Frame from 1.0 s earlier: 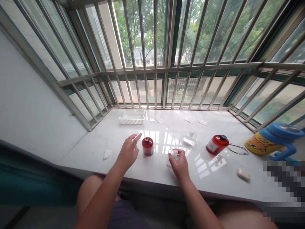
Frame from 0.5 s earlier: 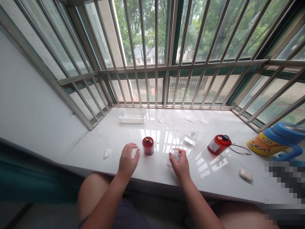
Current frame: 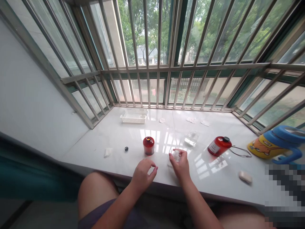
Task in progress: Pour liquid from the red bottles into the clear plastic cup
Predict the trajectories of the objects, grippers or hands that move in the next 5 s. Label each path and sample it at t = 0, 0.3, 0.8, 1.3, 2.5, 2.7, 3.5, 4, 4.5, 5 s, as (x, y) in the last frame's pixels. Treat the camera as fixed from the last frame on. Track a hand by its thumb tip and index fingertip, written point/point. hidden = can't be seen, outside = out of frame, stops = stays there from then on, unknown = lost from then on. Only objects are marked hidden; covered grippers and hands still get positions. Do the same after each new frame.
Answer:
red bottle with white label: (149, 146) (149, 146) (149, 146) (149, 146) (149, 146) (149, 146) (149, 146) (149, 144) (152, 154) (170, 196)
white pump top with tube: (176, 153) (176, 153) (177, 153) (176, 153) (176, 151) (162, 159) (114, 153) (111, 151) stops
left hand: (155, 167)/(155, 169) (154, 167)/(154, 169) (158, 166)/(158, 167) (173, 162)/(173, 153) (176, 156)/(178, 149) (160, 164)/(167, 157) (112, 155)/(116, 148) (155, 148)/(149, 135) (159, 161)/(155, 147) outside/(186, 190)
right hand: (171, 154)/(176, 151) (170, 154)/(176, 151) (171, 154)/(176, 149) (171, 154)/(179, 145) (170, 155)/(177, 148) (170, 155)/(177, 148) (170, 155)/(176, 149) (167, 158)/(175, 149) (170, 167)/(180, 152) outside/(159, 179)

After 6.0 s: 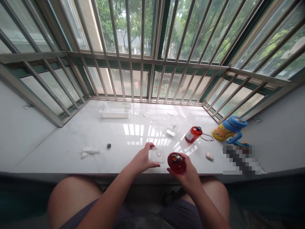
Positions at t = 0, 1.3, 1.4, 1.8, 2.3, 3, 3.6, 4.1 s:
red bottle with white label: (177, 163) (169, 158) (168, 158) (168, 157) stops
clear square plastic cup: (157, 156) (148, 164) stops
left hand: (160, 167)/(155, 148) (154, 176)/(148, 154) stops
right hand: (169, 168)/(177, 154) (173, 158)/(166, 147) (172, 157)/(165, 147) (172, 157)/(164, 147) stops

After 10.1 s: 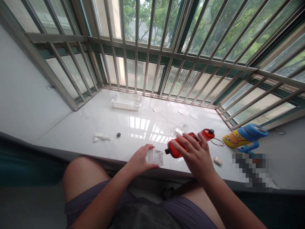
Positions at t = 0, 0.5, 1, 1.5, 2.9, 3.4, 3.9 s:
red bottle with white label: (182, 146) (181, 146) (180, 146) (177, 148) (176, 143) stops
clear square plastic cup: (155, 157) (156, 157) (156, 157) (156, 157) (144, 144) stops
white pump top with tube: (102, 136) (102, 136) (102, 136) (102, 136) (102, 136) (109, 133) (116, 130)
left hand: (158, 168)/(154, 149) (160, 168)/(156, 149) (159, 168)/(156, 149) (160, 168)/(156, 149) (112, 138)/(115, 132) (103, 139)/(109, 132) (118, 134)/(112, 126)
right hand: (182, 148)/(172, 143) (182, 148)/(172, 143) (181, 148)/(170, 143) (178, 149)/(167, 144) (164, 156)/(177, 143) (172, 161)/(178, 150) (164, 155)/(176, 143)

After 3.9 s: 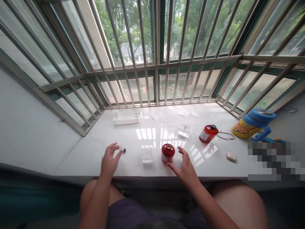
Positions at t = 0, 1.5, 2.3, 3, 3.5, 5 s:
clear square plastic cup: (147, 156) (152, 156) (152, 156) (152, 156) (150, 157) (193, 159)
white pump top with tube: (117, 148) (152, 151) (151, 154) (152, 154) (151, 152) (195, 153)
left hand: (121, 150)/(116, 144) (157, 161)/(151, 146) (159, 163)/(152, 148) (159, 163)/(151, 149) (157, 162)/(151, 148) (123, 153)/(124, 151)
right hand: (170, 163)/(179, 148) (154, 157)/(155, 146) (157, 165)/(161, 154) (157, 168)/(160, 153) (153, 157)/(156, 145) (194, 157)/(200, 152)

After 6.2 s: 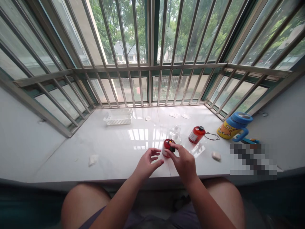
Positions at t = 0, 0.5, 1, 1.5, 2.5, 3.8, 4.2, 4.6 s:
red bottle with white label: (168, 147) (169, 147) (160, 154) (157, 155) (170, 161) (168, 164) (191, 151) (195, 146)
small black bottle cap: (172, 148) (170, 143) (158, 149) (156, 150) (168, 157) (168, 159) (194, 145) (198, 139)
left hand: (164, 160)/(160, 152) (174, 154)/(174, 144) (166, 161)/(161, 148) (162, 161)/(157, 148) (173, 169)/(166, 152) (171, 171)/(165, 155) (152, 164)/(150, 158) (135, 160)/(135, 162)
right hand: (168, 150)/(171, 144) (169, 144)/(168, 138) (165, 157)/(167, 152) (161, 160)/(165, 157) (167, 158)/(169, 153) (167, 160)/(169, 157) (191, 144)/(194, 143) (200, 138)/(200, 137)

